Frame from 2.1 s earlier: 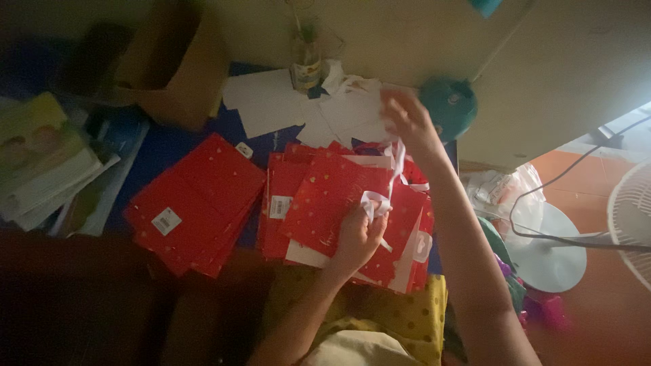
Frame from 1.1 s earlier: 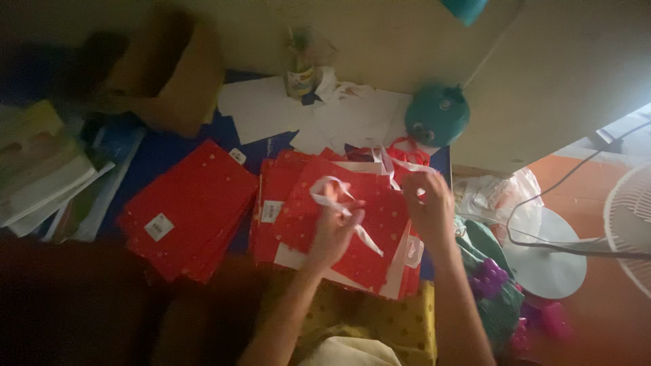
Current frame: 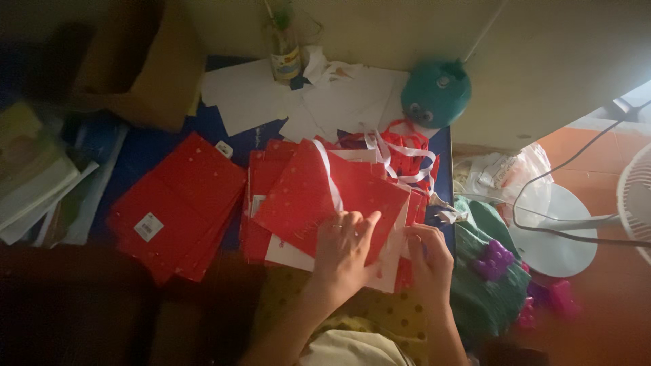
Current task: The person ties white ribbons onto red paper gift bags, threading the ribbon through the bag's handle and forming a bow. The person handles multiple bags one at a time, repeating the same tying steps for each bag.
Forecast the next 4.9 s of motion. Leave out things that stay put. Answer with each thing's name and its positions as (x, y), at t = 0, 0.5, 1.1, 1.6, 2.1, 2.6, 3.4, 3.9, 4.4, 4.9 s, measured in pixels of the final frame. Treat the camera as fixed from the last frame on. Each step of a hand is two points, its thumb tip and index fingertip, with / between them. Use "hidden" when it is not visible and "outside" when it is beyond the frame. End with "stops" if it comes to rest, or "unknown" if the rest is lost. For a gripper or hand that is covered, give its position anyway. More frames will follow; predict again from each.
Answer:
white ribbon: (331, 183) (330, 182) (331, 180) (331, 181) (330, 181) (330, 180) (333, 185) (342, 186) (339, 197) (393, 220)
left hand: (382, 260)/(377, 213) (382, 227)/(379, 212) stops
right hand: (414, 237)/(410, 230) (391, 242)/(389, 233) (385, 236)/(387, 228) (380, 234)/(384, 228) (383, 239)/(382, 228) (382, 239)/(383, 229) (392, 234)/(391, 228) (384, 237)/(385, 226) (387, 234)/(389, 217) (395, 232)/(406, 210)

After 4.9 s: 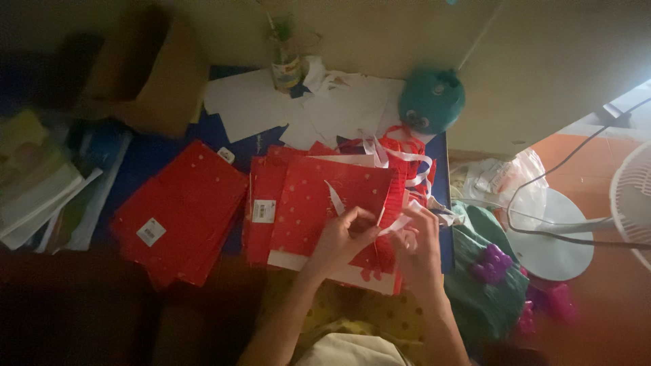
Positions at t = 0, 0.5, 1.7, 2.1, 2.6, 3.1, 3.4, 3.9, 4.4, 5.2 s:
white ribbon: (392, 225) (397, 210) (396, 210) (395, 209) (394, 208) (398, 208) (400, 209) (397, 210) (397, 212) (375, 144)
left hand: (379, 229)/(375, 223) (377, 230)/(375, 224) (377, 229)/(375, 224) (378, 229)/(375, 222) (378, 228)/(374, 219) (381, 238)/(377, 229) (376, 237)/(378, 230) (374, 240)/(374, 236) (387, 244)/(378, 225) (385, 233)/(381, 218)
right hand: (394, 236)/(405, 214) (394, 230)/(396, 222) (380, 241)/(382, 231) (383, 238)/(384, 231) (383, 237)/(383, 229) (387, 240)/(386, 231) (390, 239)/(390, 230) (393, 240)/(386, 231) (396, 242)/(389, 231) (375, 134)/(372, 119)

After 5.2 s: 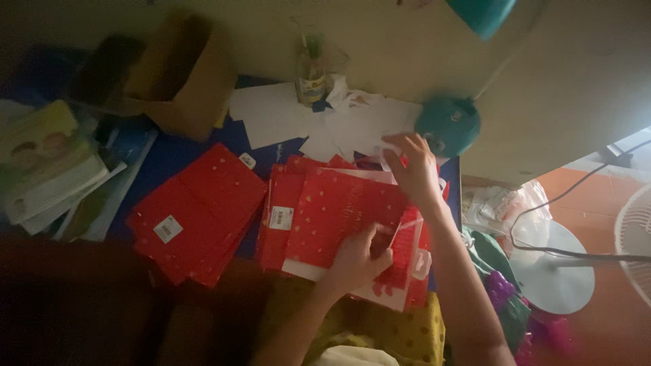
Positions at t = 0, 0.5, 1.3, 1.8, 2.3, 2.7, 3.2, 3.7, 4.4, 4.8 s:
red gift bag with gold dots and lettering: (348, 224) (347, 223) (328, 230) (320, 236) (264, 210) (229, 199) stops
white 'Packed with Love' gift bag: (307, 271) (307, 271) (307, 271) (350, 192) (347, 242) (354, 243) (348, 242) (342, 243) (335, 244) (331, 244)
white ribbon: (388, 163) (398, 174) (398, 174) (398, 174) hidden hidden hidden hidden hidden hidden
left hand: (391, 250)/(389, 235) (387, 250)/(388, 228) (386, 300)/(376, 229) (354, 297)/(364, 264) (245, 246)/(260, 232) (295, 215)/(291, 192) (394, 271)/(402, 224) (391, 248)/(380, 239) (383, 245)/(372, 241) (378, 240)/(366, 241)
right hand: (389, 153)/(387, 138) (398, 216)/(412, 189) (399, 228)/(399, 205) (383, 237)/(384, 216) (389, 236)/(388, 218) (381, 240)/(377, 225) (410, 241)/(412, 218) (401, 245)/(411, 221) (379, 258)/(401, 224) (394, 253)/(415, 221)

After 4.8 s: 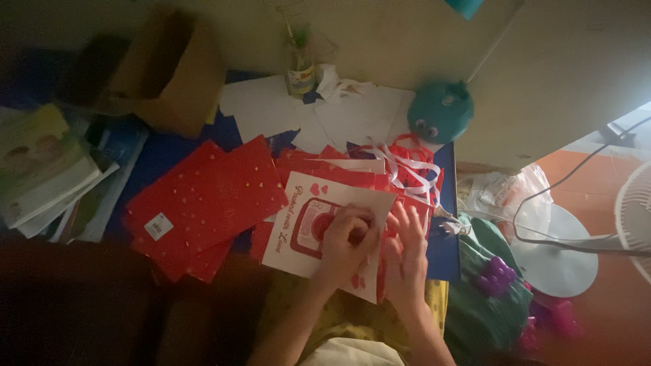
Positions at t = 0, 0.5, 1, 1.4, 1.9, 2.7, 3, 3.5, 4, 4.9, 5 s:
white ribbon: hidden (365, 237) (369, 234) (359, 232) (356, 224) (358, 213) (371, 206) (360, 203) (349, 200) stops
left hand: (376, 230)/(365, 231) (371, 228)/(363, 232) (364, 225)/(358, 231) (380, 240)/(374, 218) (354, 210)/(353, 208) (365, 209)/(363, 208) (380, 224)/(370, 213) (383, 222)/(377, 210) (376, 217)/(370, 210) (379, 220)/(372, 216) (380, 221)/(373, 218)
right hand: (393, 242)/(412, 209) (385, 230)/(391, 219) (383, 233)/(382, 224) (391, 233)/(388, 229) (393, 230)/(387, 229) (385, 233)/(385, 229) (388, 233)/(385, 229) (389, 231)/(386, 230) (388, 229)/(384, 229) (389, 230)/(387, 228) (390, 230)/(389, 225)

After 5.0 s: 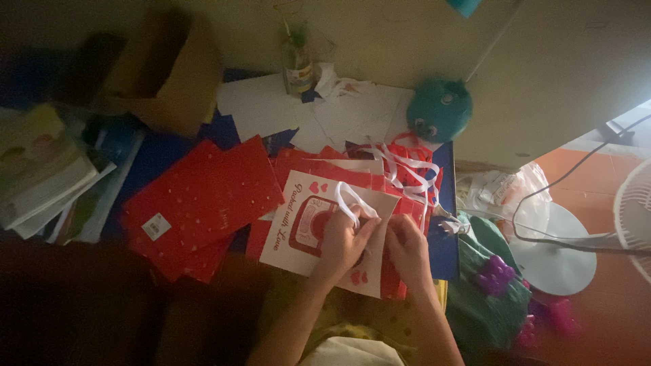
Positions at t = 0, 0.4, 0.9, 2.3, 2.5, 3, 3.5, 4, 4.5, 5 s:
white ribbon: (349, 199) (350, 201) (340, 204) (301, 216) (304, 218) (304, 217) (316, 231) (343, 250) (347, 253) (320, 234)
left hand: (379, 220)/(372, 218) (380, 222)/(372, 220) (369, 217)/(366, 215) (370, 266)/(364, 256) (371, 266)/(366, 257) (371, 263)/(364, 256) (370, 262)/(364, 257) stops
right hand: (389, 229)/(388, 224) (388, 229)/(387, 225) (388, 228)/(387, 224) (382, 270)/(381, 254) (379, 270)/(381, 258) (376, 269)/(379, 259) (396, 263)/(396, 252) (399, 256)/(400, 254) (392, 259)/(394, 258) (383, 263)/(383, 259)

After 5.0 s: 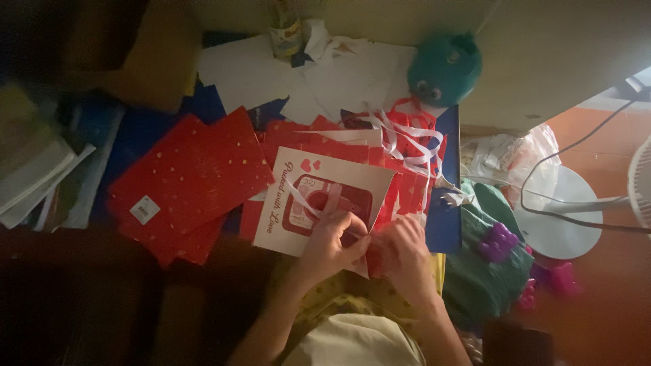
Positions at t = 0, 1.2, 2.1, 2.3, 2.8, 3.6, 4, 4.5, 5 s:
white ribbon: (317, 210) (375, 238) (370, 235) (373, 236) (373, 236) hidden hidden (406, 132) (398, 133)
left hand: (368, 239)/(359, 235) (366, 240)/(356, 238) (365, 240)/(356, 235) (365, 238)/(355, 235) (366, 246)/(359, 239) (365, 244)/(358, 241) (380, 256)/(364, 234) (363, 244)/(361, 235) (355, 236)/(353, 226)
right hand: (383, 237)/(383, 233) (387, 235)/(389, 234) (373, 241)/(374, 233) (381, 238)/(383, 233) (382, 246)/(377, 234) (380, 247)/(378, 238) (380, 259)/(376, 239) (404, 131)/(400, 117) (408, 212)/(393, 194)

